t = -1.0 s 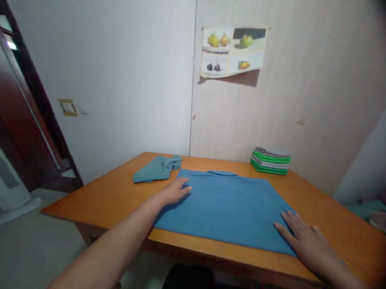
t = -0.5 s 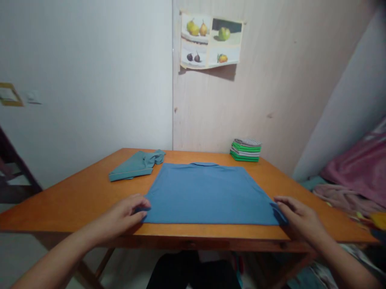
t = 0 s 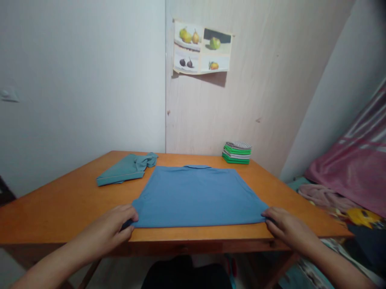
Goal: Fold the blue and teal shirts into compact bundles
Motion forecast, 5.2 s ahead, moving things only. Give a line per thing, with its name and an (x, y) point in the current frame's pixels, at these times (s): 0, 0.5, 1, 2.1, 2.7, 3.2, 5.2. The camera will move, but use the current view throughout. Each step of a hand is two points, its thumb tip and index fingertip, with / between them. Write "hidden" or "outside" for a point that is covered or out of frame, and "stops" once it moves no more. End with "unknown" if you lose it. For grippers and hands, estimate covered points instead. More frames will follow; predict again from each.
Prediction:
blue polo shirt: (198, 195) (199, 187) (198, 186) (196, 185) (196, 185) (196, 185) (201, 182)
left hand: (129, 226)/(134, 225) (140, 198)/(137, 206) (146, 186)/(143, 191) (161, 202)/(165, 193) (173, 207)/(174, 192) (175, 212)/(176, 196) (148, 168)/(147, 170)
right hand: (268, 222)/(262, 218) (261, 199)/(259, 202) (250, 192)/(251, 196) (239, 198)/(238, 190) (224, 203)/(224, 191) (231, 201)/(231, 192) (251, 174)/(249, 177)

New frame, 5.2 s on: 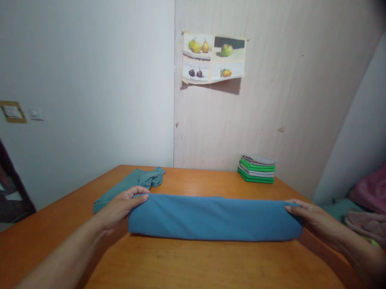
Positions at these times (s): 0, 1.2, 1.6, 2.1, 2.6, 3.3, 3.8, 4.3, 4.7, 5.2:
blue polo shirt: (216, 218) (207, 214) stops
left hand: (149, 196)/(149, 195) (156, 196)/(153, 195) (158, 192)/(155, 188) (173, 207)/(168, 195) (186, 206)/(183, 193) (219, 216)/(214, 201) (221, 223)/(216, 202) (221, 222)/(216, 202) unknown
right hand: (286, 206)/(281, 208) (259, 198)/(264, 208) (266, 193)/(267, 197) (248, 208)/(249, 199) (245, 209)/(249, 198) (247, 208)/(249, 198) (226, 209)/(225, 195) (235, 203)/(237, 193) (240, 204)/(245, 196) (221, 193)/(222, 188)

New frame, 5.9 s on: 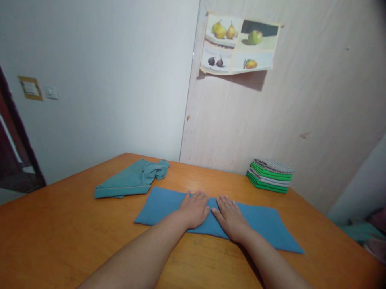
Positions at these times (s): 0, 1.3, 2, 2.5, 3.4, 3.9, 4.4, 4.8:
blue polo shirt: (211, 217) (211, 217) (211, 217) (211, 217) (212, 216) (220, 217) (225, 218) (227, 218)
left hand: (209, 208)/(210, 199) (185, 205)/(177, 193) (176, 202)/(168, 190) (153, 196)/(144, 203) (158, 194)/(154, 198) (174, 193)/(173, 188) (192, 203)/(195, 202) (195, 207)/(196, 205)
right hand: (212, 210)/(217, 199) (206, 215)/(211, 201) (205, 214)/(210, 201) unknown

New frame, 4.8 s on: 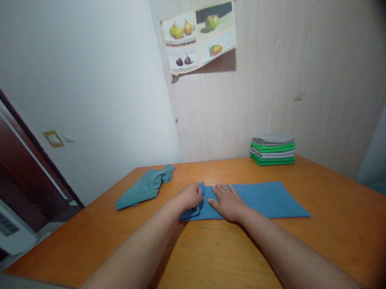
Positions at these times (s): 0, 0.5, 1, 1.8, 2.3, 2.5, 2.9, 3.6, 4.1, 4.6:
left hand: (200, 198)/(199, 197) (191, 183)/(193, 186) (197, 190)/(202, 187) (202, 190)/(204, 189) unknown

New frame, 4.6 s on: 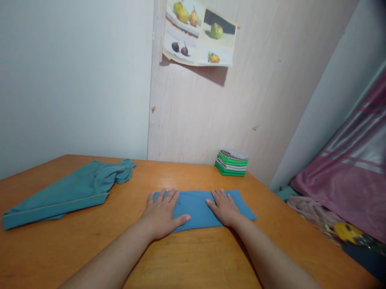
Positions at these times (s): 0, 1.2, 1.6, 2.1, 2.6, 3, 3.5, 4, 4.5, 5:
blue polo shirt: (201, 209) (205, 208) (199, 209) (187, 211) (185, 212) (183, 212) (183, 212) (183, 212) (184, 212) (171, 215)
right hand: (207, 201)/(213, 192) (236, 199)/(238, 202) (224, 193)/(223, 193) (206, 205)/(204, 202) (208, 191)/(206, 190) (192, 202)/(192, 192) (190, 205)/(191, 193) unknown

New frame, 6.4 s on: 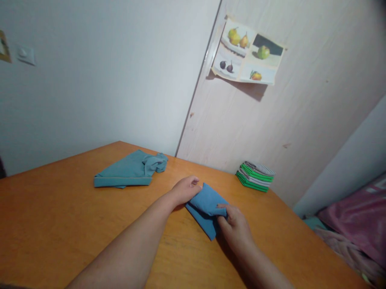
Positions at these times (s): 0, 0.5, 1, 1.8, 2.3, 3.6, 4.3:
blue polo shirt: (207, 207) (213, 211) (215, 205) (212, 210) stops
left hand: (202, 190)/(201, 185) (207, 193)/(211, 192) (211, 183)/(215, 184) (188, 205)/(198, 201) (182, 206)/(193, 204) (203, 204)/(205, 188) (209, 193)/(212, 187)

